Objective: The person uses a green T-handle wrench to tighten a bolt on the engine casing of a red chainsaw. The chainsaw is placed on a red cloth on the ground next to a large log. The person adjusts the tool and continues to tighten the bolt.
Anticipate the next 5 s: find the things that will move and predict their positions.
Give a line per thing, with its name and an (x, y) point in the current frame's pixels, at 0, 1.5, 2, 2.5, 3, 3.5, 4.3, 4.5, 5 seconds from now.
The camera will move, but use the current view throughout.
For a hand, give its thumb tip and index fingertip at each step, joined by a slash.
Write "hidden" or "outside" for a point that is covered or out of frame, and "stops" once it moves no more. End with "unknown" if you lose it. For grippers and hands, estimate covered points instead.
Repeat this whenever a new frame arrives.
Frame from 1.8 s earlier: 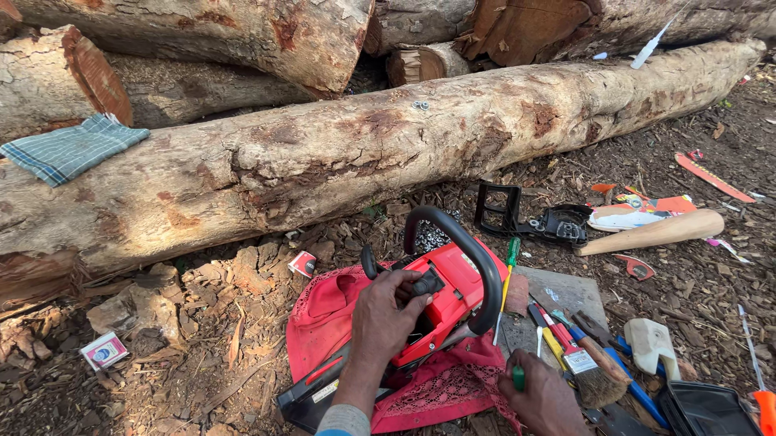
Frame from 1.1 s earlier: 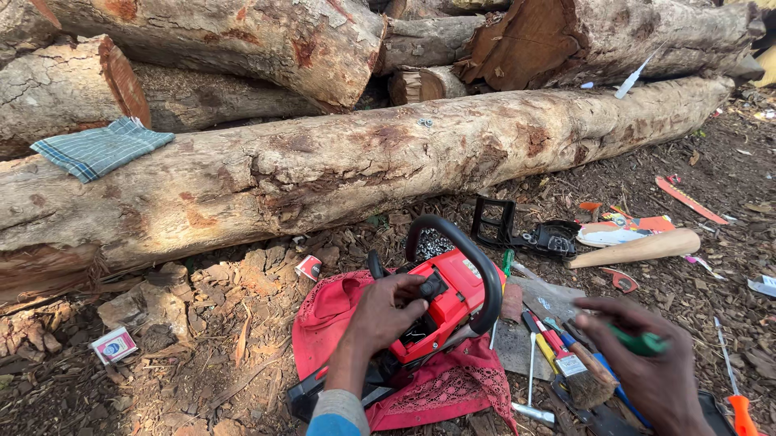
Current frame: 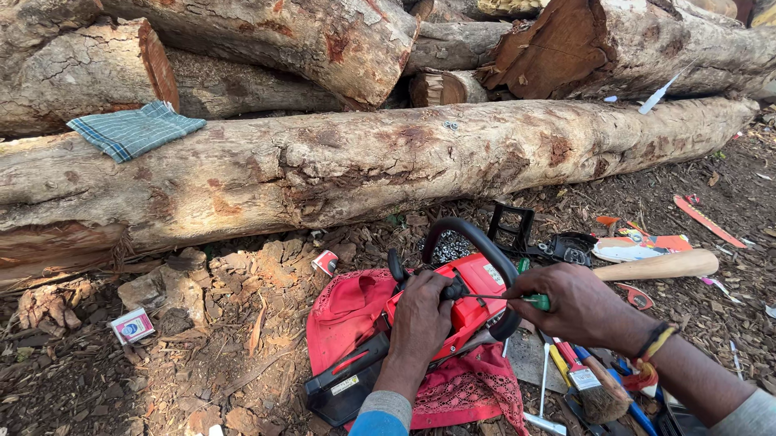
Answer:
green T-handle wrench: (531, 300) (482, 270) (505, 247) (482, 229) (474, 218) (539, 292) (564, 315) (565, 318) (568, 324)
left hand: (446, 304)/(448, 282) (448, 308)/(447, 285) (451, 305)/(440, 285) (455, 309)/(444, 289) (477, 334)/(465, 312) (478, 326)/(460, 305) (482, 330)/(464, 310) (483, 328)/(463, 309) (487, 333)/(465, 310)
right hand: (510, 312)/(510, 298) (485, 282)/(498, 276) (486, 267)/(486, 259) (472, 255)/(481, 247) (474, 255)/(480, 254) (519, 303)/(516, 298) (535, 315)/(524, 306) (534, 319)/(526, 312) (539, 323)/(529, 315)

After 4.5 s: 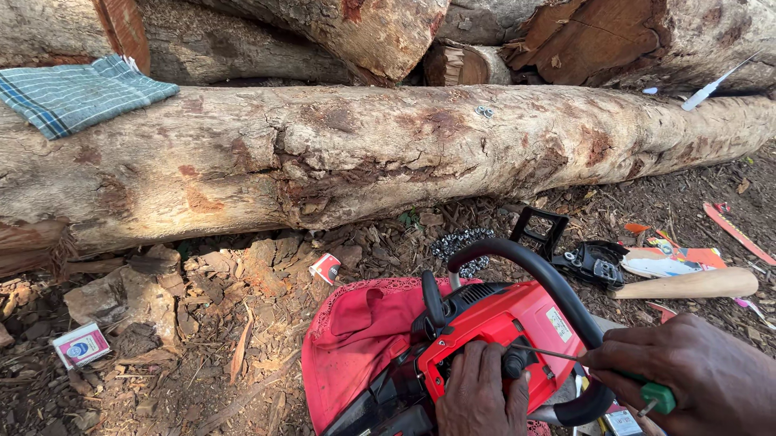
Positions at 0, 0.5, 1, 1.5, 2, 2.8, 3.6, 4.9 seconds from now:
green T-handle wrench: (649, 390) (650, 397) (645, 369) (661, 393) (652, 359) (542, 266) (559, 263) (533, 272)
left hand: (525, 380)/(499, 349) (530, 385)/(501, 351) (533, 384)/(505, 351) (530, 392)/(514, 354) (534, 396)/(518, 357) (539, 404)/(523, 367) (543, 410)/(523, 383) (535, 381)/(504, 357)
right hand: (604, 385)/(590, 371) (609, 388)/(592, 374) (606, 373)/(594, 366) (611, 393)/(598, 391) (623, 374)/(600, 366) (562, 316)/(566, 315) (559, 316)/(568, 317) (541, 309)/(560, 301)

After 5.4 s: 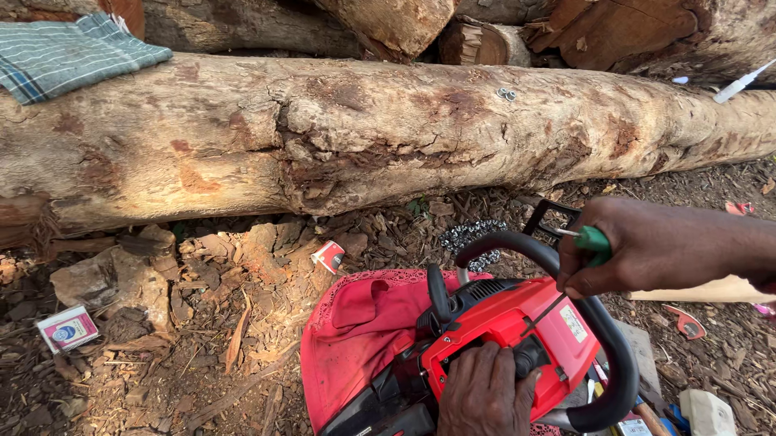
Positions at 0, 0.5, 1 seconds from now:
green T-handle wrench: (590, 243) (573, 257) (574, 272)
left hand: (537, 377)/(506, 349) (553, 404)/(526, 368) (557, 410)/(530, 373)
right hand: (561, 299)/(563, 304) (569, 316)/(584, 311) (577, 322)/(591, 320)

